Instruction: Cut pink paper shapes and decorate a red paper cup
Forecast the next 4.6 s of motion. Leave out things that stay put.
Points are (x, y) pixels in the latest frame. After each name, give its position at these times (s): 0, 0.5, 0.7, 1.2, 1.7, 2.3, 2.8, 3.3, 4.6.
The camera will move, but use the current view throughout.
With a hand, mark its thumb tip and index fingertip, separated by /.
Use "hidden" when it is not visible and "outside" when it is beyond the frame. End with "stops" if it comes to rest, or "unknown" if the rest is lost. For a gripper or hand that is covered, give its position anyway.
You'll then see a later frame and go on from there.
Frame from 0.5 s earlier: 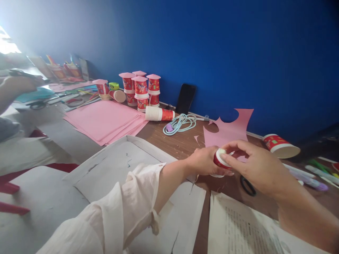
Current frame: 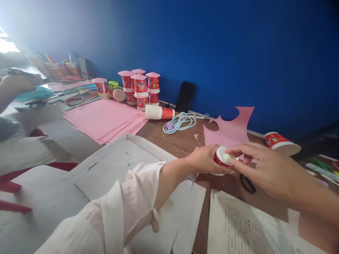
small white glue lump: (222, 152) (223, 154) (222, 149) (221, 149) (222, 151) (225, 148) (227, 145) (239, 143) (247, 157)

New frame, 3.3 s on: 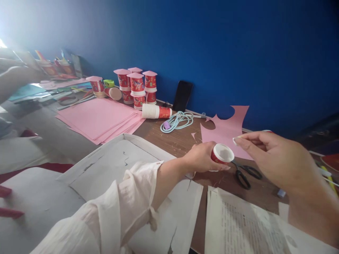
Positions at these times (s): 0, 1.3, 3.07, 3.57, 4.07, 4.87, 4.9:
small white glue lump: (235, 140) (243, 155) hidden (238, 156) (227, 159) (219, 153) (218, 153)
left hand: (232, 170)/(218, 152) (229, 169)/(217, 152) (229, 169)/(218, 151) (229, 169)/(218, 151) (227, 168)/(217, 153) (224, 165)/(216, 153) (224, 165)/(216, 153)
right hand: (236, 140)/(238, 142) (245, 155)/(241, 151) unknown

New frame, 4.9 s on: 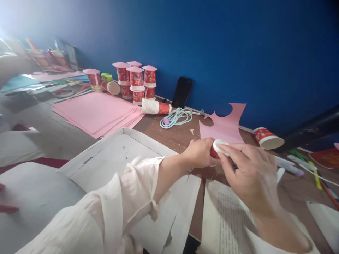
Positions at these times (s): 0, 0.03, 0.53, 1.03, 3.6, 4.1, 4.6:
red paper cup: (217, 150) (216, 150) (218, 150) (216, 150) (214, 161) stops
small white glue lump: (218, 147) (217, 147) (268, 144) (281, 162) (271, 167) stops
right hand: (222, 154)/(218, 145) (221, 155)/(217, 146) (273, 144)/(268, 143) (280, 157)/(284, 161) (233, 148)/(232, 147) (227, 145)/(227, 145) (226, 141)/(227, 142)

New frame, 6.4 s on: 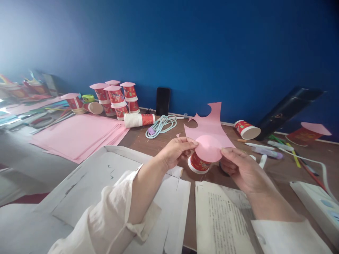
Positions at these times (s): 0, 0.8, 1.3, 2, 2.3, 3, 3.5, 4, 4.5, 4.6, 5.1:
left hand: (201, 143)/(193, 146) (201, 147)/(192, 150) (203, 147)/(193, 152) (203, 148)/(193, 152) (202, 148)/(193, 151) (196, 137)/(194, 140) (202, 142)/(204, 145) (204, 144)/(204, 145) (203, 143)/(207, 138) (204, 143)/(208, 141) (203, 145)/(208, 145)
right hand: (222, 149)/(226, 159) (216, 150)/(222, 161) (215, 150)/(222, 161) (215, 152)/(221, 162) (214, 151)/(221, 162) (226, 144)/(222, 150) (215, 147)/(208, 147) (214, 148)/(208, 147) (237, 145)/(224, 136) (240, 146)/(223, 139) (229, 151)/(217, 146)

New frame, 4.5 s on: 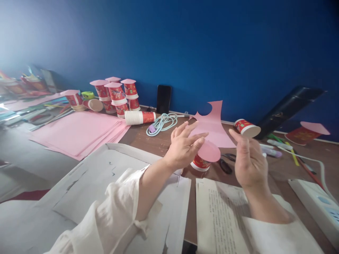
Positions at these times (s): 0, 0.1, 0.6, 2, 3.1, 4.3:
left hand: (204, 140)/(207, 136) (204, 141)/(209, 139) (204, 142)/(208, 143) (203, 147)/(196, 126) (209, 155)/(199, 133) (198, 161)/(205, 140)
right hand: (238, 143)/(224, 134) (240, 144)/(224, 137) (230, 148)/(218, 144) (220, 152)/(226, 135) (210, 153)/(215, 136) (198, 173)/(215, 140)

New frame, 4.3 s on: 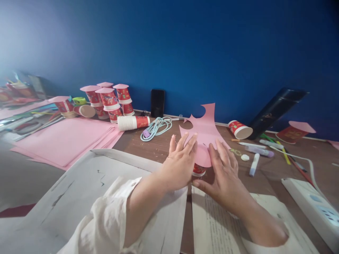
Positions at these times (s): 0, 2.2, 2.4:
red paper cup: (199, 169) (194, 157) (188, 154)
pink paper cone lid: (202, 155) (199, 143) (196, 142)
left hand: (193, 165)/(199, 144) (199, 157)/(192, 138) (191, 148)/(189, 129)
right hand: (193, 178)/(209, 144) (199, 171)/(225, 139) (198, 173)/(222, 140)

